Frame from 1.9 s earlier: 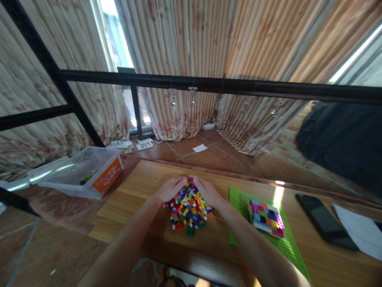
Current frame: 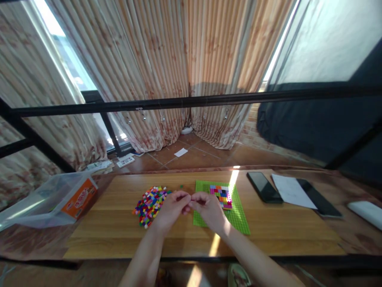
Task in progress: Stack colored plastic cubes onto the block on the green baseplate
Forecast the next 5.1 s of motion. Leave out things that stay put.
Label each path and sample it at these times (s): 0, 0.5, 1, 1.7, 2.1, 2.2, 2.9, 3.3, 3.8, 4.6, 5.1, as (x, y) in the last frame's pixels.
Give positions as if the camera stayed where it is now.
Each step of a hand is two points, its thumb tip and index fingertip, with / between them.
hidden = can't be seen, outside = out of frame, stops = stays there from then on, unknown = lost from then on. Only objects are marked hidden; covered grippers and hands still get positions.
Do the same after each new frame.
left hand: (193, 198)/(192, 203) (203, 203)/(200, 209) (187, 195)/(188, 193) (208, 203)/(211, 205) (210, 203)/(212, 204) (210, 202)/(213, 204) (211, 200)/(213, 201) (212, 200)/(212, 200) (212, 201)/(213, 201) (162, 190)/(164, 187) (164, 190)/(165, 192)
right hand: (188, 202)/(187, 205) (206, 212)/(204, 209) (185, 213)/(178, 213) (237, 191)/(234, 191) (236, 191)/(232, 192) (234, 192)/(229, 192) (231, 195)/(227, 195) (230, 195)/(227, 193) (230, 196)/(226, 193) (227, 198)/(224, 194) (226, 197)/(223, 194)

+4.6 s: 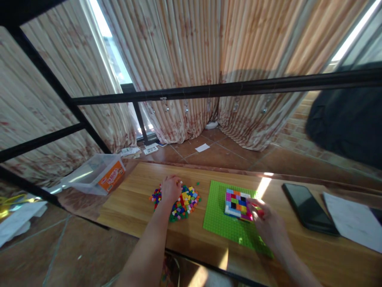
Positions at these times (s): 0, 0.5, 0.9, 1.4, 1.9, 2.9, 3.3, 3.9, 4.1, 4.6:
left hand: (178, 183)/(180, 180) (180, 182)/(181, 184) (182, 185)/(183, 186) (186, 184)/(186, 185) (224, 205)/(226, 207) (226, 206)/(229, 208) (225, 205)/(225, 201) (225, 206)/(224, 201) (222, 209)/(222, 200) (224, 201)/(222, 200)

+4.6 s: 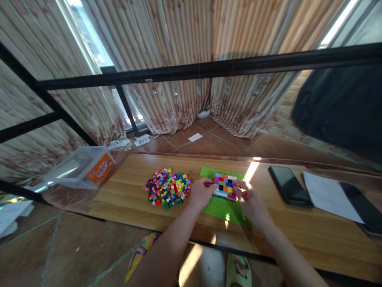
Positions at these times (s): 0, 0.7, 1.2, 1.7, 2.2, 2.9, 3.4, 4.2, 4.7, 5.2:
small white plastic cube: hidden (182, 197) (182, 196) (183, 192) (186, 190) (213, 189) stops
left hand: (215, 186)/(214, 185) (178, 200)/(181, 200) (182, 198)/(185, 199) (183, 193)/(184, 196) (185, 190)/(189, 191) (211, 192)/(215, 186) (211, 191)/(214, 182) (211, 186)/(211, 184) (214, 187)/(215, 187) (215, 187)/(214, 187)

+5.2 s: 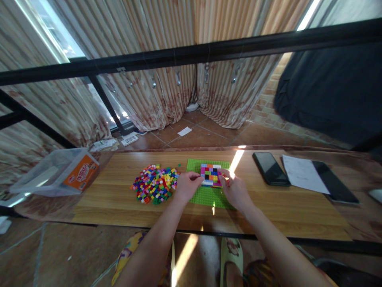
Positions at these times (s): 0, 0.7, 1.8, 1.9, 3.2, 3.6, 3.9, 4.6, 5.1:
left hand: (202, 178)/(202, 179) (165, 162)/(169, 167) (165, 170)/(169, 171) (168, 173)/(171, 177) (174, 190)/(176, 192) (177, 186)/(179, 189) (191, 184)/(196, 181) (197, 190)/(204, 182) (195, 190)/(200, 179)
right hand: (221, 177)/(218, 172) (202, 184)/(198, 183) (173, 190)/(173, 191) (173, 187)/(172, 188) (215, 180)/(211, 180) (205, 182)/(203, 182) (206, 181)/(204, 184) (206, 182)/(204, 185) (223, 174)/(222, 171)

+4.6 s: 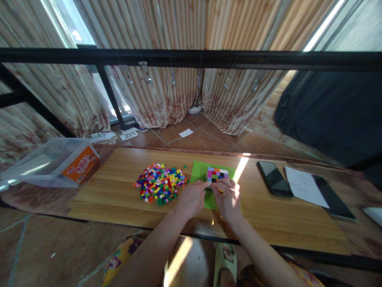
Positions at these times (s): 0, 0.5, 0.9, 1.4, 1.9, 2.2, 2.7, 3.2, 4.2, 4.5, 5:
left hand: (203, 192)/(211, 185) (201, 192)/(205, 182) (207, 199)/(212, 187) (172, 186)/(174, 185) (173, 186)/(175, 184) (177, 180)/(179, 180) (214, 185)/(216, 184) (201, 180)/(203, 178) (207, 183)/(209, 183) (204, 184)/(207, 182) (162, 173)/(167, 172)
right hand: (213, 185)/(211, 188) (230, 179)/(228, 176) (226, 178)/(224, 177) (224, 180)/(226, 178) (224, 180)/(225, 178) (229, 174)/(230, 174) (216, 187)/(209, 181) (222, 184)/(218, 184) (217, 185)/(213, 187) (222, 183)/(217, 183) (229, 179)/(225, 178)

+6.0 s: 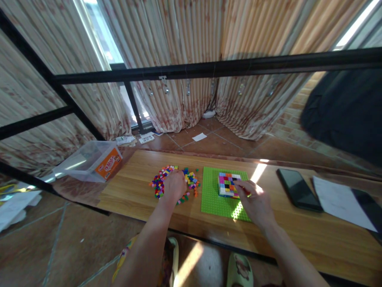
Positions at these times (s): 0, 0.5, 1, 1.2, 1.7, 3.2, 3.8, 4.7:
small yellow plastic cube: hidden hidden (202, 178) (216, 184) (237, 187) (232, 188) (230, 187) (227, 190)
left hand: (181, 179)/(183, 181) (182, 182)/(183, 185) (202, 178)/(203, 178) (217, 184)/(216, 182) (211, 183)/(213, 183) (226, 188)/(220, 190) (224, 187)/(220, 190) (219, 186)/(222, 185)
right hand: (238, 187)/(234, 185) (237, 187)/(232, 186) (233, 187)/(228, 185) (226, 190)/(222, 187) (239, 187)/(236, 188) (234, 191)/(229, 192) (232, 188)/(230, 188) (241, 187)/(238, 188)

